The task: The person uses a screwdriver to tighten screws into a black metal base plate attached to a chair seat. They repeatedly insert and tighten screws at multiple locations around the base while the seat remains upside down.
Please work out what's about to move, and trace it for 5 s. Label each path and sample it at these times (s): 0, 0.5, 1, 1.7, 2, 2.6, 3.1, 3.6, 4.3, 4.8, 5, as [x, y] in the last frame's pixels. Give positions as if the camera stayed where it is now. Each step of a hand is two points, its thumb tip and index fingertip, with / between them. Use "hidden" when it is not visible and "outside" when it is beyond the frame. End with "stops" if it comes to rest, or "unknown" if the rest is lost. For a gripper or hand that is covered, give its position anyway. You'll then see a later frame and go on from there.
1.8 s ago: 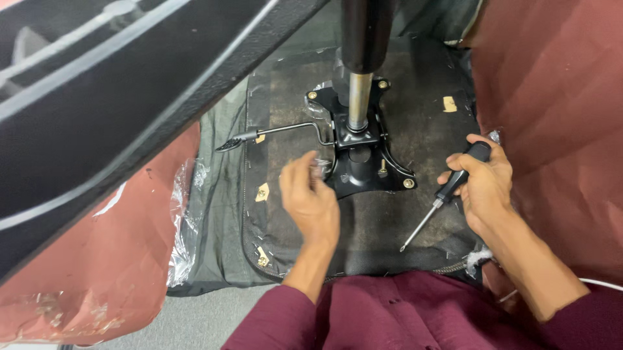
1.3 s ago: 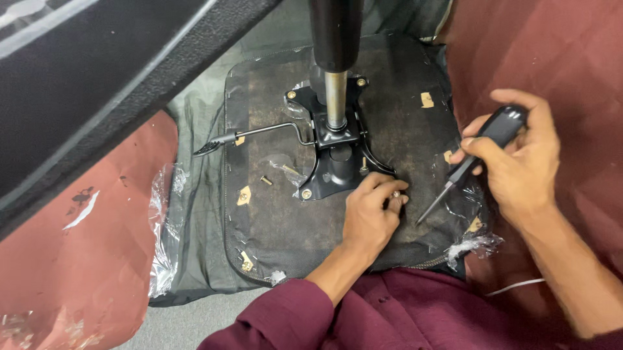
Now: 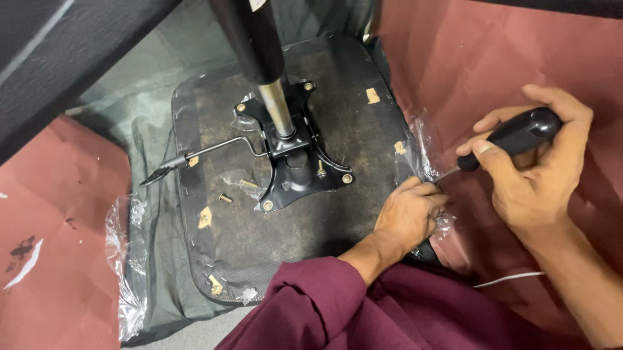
black-handled screwdriver: [496, 149] [513, 156] [516, 145] [512, 152] [518, 171] [516, 176] [516, 171] [519, 174] [524, 184] [520, 167] [521, 169]
left hand: [431, 214]/[447, 197] [426, 217]/[440, 208] [403, 214]/[421, 195] [426, 204]/[435, 195] [431, 202]/[433, 193] [439, 214]/[438, 205] [449, 211]/[435, 206] [434, 211]/[447, 199] [427, 208]/[438, 200] [430, 201]/[440, 192] [430, 208]/[445, 196]
right hand: [482, 142]/[533, 102] [500, 146]/[560, 110] [502, 144]/[564, 109] [503, 148]/[559, 113] [514, 171]/[566, 134] [509, 170]/[564, 138] [500, 161]/[560, 130] [506, 165]/[562, 131] [520, 176]/[544, 158] [516, 160]/[567, 125] [516, 160]/[564, 125]

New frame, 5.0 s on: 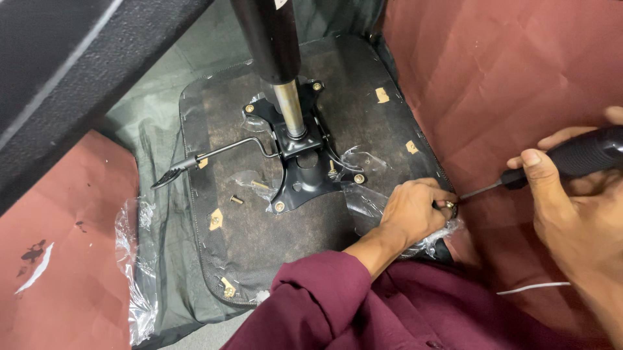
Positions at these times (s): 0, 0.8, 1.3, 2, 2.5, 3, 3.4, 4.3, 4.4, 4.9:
black-handled screwdriver: [543, 168] [541, 171] [529, 170] [520, 165] [520, 164] [527, 174] [513, 158] [507, 160] [490, 153] [515, 165]
left hand: [444, 209]/[459, 197] [456, 213]/[455, 204] [457, 209]/[453, 203] [462, 213]/[454, 199] [459, 207]/[456, 209] [460, 208]/[460, 202] [459, 207]/[458, 202] stops
right hand: [538, 159]/[588, 123] [525, 163]/[584, 124] [523, 170]/[565, 115] [493, 168]/[565, 128] [503, 162]/[565, 101] [492, 158]/[576, 136] [493, 157]/[561, 116] [479, 150]/[530, 113] [478, 160]/[519, 110] [482, 154]/[534, 143]

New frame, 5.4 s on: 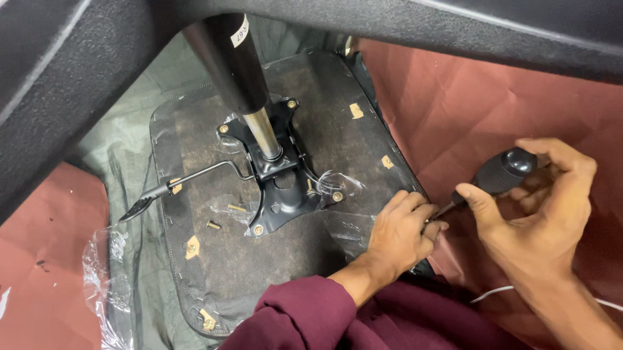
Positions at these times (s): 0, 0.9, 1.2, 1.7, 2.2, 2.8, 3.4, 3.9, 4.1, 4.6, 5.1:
black-handled screwdriver: [484, 185] [487, 178] [481, 185] [471, 181] [502, 202] [483, 184] [476, 180] [483, 183] [499, 172] [500, 173] [494, 173]
left hand: [441, 225]/[435, 213] [440, 226]/[433, 220] [435, 228]/[431, 223] [433, 224]/[438, 207] [441, 223]/[434, 219] [437, 227]/[435, 226] [437, 227]/[433, 216] [437, 224]/[426, 221] [432, 222]/[425, 221] [429, 236]/[431, 225] [439, 221]/[417, 229]
right hand: [463, 187]/[535, 152] [484, 168]/[523, 133] [487, 183]/[506, 147] [492, 171]/[496, 140] [492, 169]/[527, 141] [496, 179]/[516, 133] [494, 170]/[505, 131] [492, 176]/[508, 129] [513, 175]/[539, 126] [511, 170]/[540, 122] [505, 170]/[535, 126]

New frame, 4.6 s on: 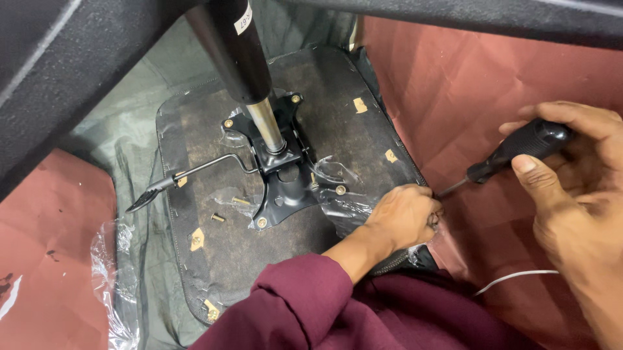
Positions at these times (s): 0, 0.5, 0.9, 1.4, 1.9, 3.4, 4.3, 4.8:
left hand: [432, 227]/[435, 217] [443, 213]/[420, 221] [440, 220]/[433, 216] [442, 213]/[424, 214] [433, 226]/[439, 219] [445, 216]/[428, 217] [434, 228]/[434, 219] [442, 215]/[429, 209]

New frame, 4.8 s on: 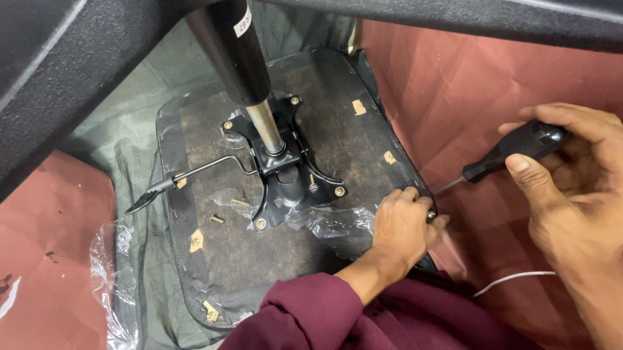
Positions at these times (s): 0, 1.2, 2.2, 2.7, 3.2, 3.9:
black-handled screwdriver: [497, 159] [495, 178] [488, 179] [487, 182] [491, 186] [483, 179]
right hand: [511, 156]/[542, 112] [498, 176]/[521, 134] [488, 173]/[515, 133] [476, 181]/[519, 145] [486, 185]/[501, 131] [476, 191]/[495, 141]

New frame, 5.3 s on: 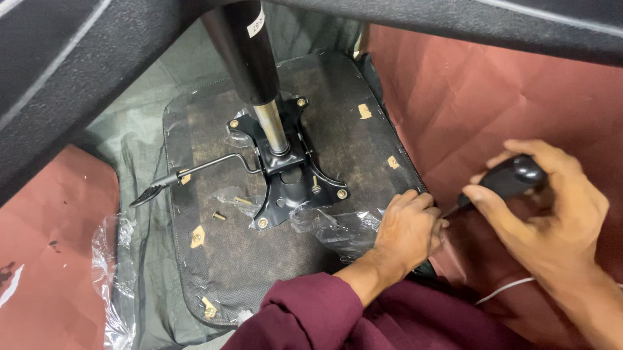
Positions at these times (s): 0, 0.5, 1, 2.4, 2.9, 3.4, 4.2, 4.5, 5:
black-handled screwdriver: [492, 190] [501, 202] [501, 193] [504, 201] [492, 196] [493, 184] [489, 190] [487, 177] [489, 177]
right hand: [470, 183]/[511, 141] [471, 181]/[549, 173] [489, 206]/[529, 150] [475, 189]/[540, 176] [472, 194]/[521, 160] [503, 183]/[531, 134] [480, 184]/[520, 145] [496, 169]/[527, 134] [506, 171]/[522, 133]

